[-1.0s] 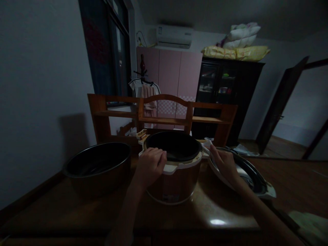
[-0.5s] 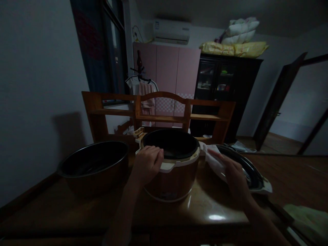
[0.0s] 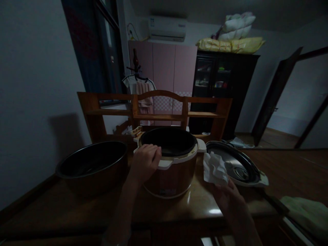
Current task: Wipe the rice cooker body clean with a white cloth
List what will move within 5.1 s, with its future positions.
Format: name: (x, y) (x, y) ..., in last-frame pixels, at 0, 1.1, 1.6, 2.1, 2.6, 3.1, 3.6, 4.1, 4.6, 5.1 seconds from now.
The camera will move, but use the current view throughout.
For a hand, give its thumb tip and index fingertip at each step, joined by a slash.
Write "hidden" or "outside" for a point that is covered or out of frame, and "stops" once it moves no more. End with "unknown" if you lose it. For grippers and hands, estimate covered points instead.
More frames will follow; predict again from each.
white cloth: (215, 169) (207, 186) (207, 198) (206, 180) (200, 162) (199, 168) (200, 165) stops
right hand: (218, 182)/(216, 165) (206, 194)/(205, 186) (213, 185)/(206, 184) (214, 179)/(206, 177) (201, 169)/(196, 162) (198, 170)/(194, 163) (193, 171)/(200, 161) (186, 174)/(199, 163) (191, 174)/(203, 165) (195, 172)/(201, 162)

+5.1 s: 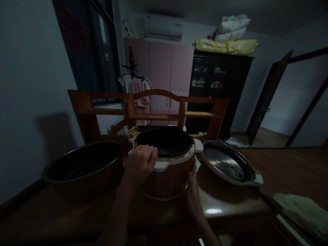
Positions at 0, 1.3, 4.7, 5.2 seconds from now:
white cloth: (197, 165) (197, 167) hidden (191, 184)

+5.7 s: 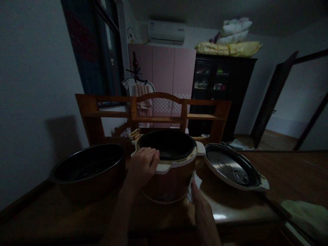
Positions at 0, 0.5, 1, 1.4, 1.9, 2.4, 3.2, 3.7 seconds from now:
white cloth: (195, 184) (194, 182) (194, 186) (195, 187) (194, 191) (194, 189) (203, 184) (202, 185)
red-brown rice cooker body with white handles: (167, 167) (166, 167) (167, 167) (167, 167) (167, 166) (167, 166) (171, 165) (175, 168)
right hand: (194, 187)/(190, 176) (188, 190)/(192, 176) (190, 191)/(191, 180) (188, 192)/(189, 181) (184, 198)/(187, 186) (195, 197)/(195, 184) (213, 183)/(204, 179) (211, 185)/(202, 179)

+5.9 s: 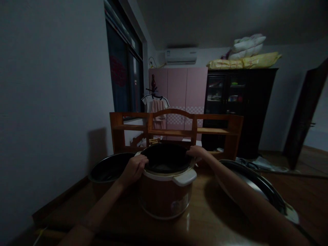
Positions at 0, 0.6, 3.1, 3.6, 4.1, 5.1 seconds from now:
white cloth: (197, 163) hidden (200, 199) (202, 188) (201, 187) (191, 189)
red-brown rice cooker body with white handles: (166, 180) (182, 176) (179, 174) stops
left hand: (146, 161)/(146, 169) (163, 157)/(163, 164) (158, 148)/(162, 158) stops
right hand: (186, 152)/(189, 152) (199, 152)/(204, 153) (190, 205)/(196, 193) (192, 193)/(201, 182) (187, 199)/(196, 187) (181, 202)/(187, 185)

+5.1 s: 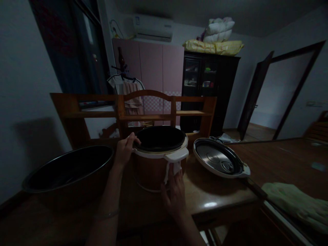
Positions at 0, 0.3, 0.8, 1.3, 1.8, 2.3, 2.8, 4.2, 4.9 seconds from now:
white cloth: (173, 170) (159, 174) (177, 170) (165, 172) (187, 167) (187, 169) (181, 169) (180, 169) (187, 170)
right hand: (164, 185)/(169, 167) (162, 188)/(157, 173) (167, 182)/(176, 165) (166, 185)/(165, 169) (177, 175)/(174, 176) (179, 173)/(176, 176) (170, 180)/(171, 170) (171, 181)/(172, 171) (179, 175)/(175, 178)

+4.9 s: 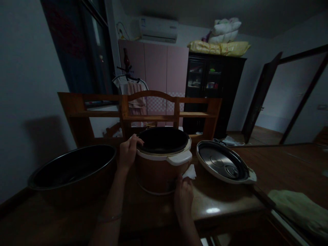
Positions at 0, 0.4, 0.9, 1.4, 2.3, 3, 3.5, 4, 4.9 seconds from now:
white cloth: (190, 173) (190, 171) (184, 172) (179, 175) (189, 172) (188, 171) (190, 173) (184, 174) (189, 171)
right hand: (181, 178)/(177, 181) (180, 178)/(176, 181) (173, 184)/(173, 182) (171, 183)/(179, 169) (181, 178)/(179, 181) (177, 180)/(175, 182) (181, 177)/(178, 184) (175, 185)/(174, 184) (178, 178)/(176, 183)

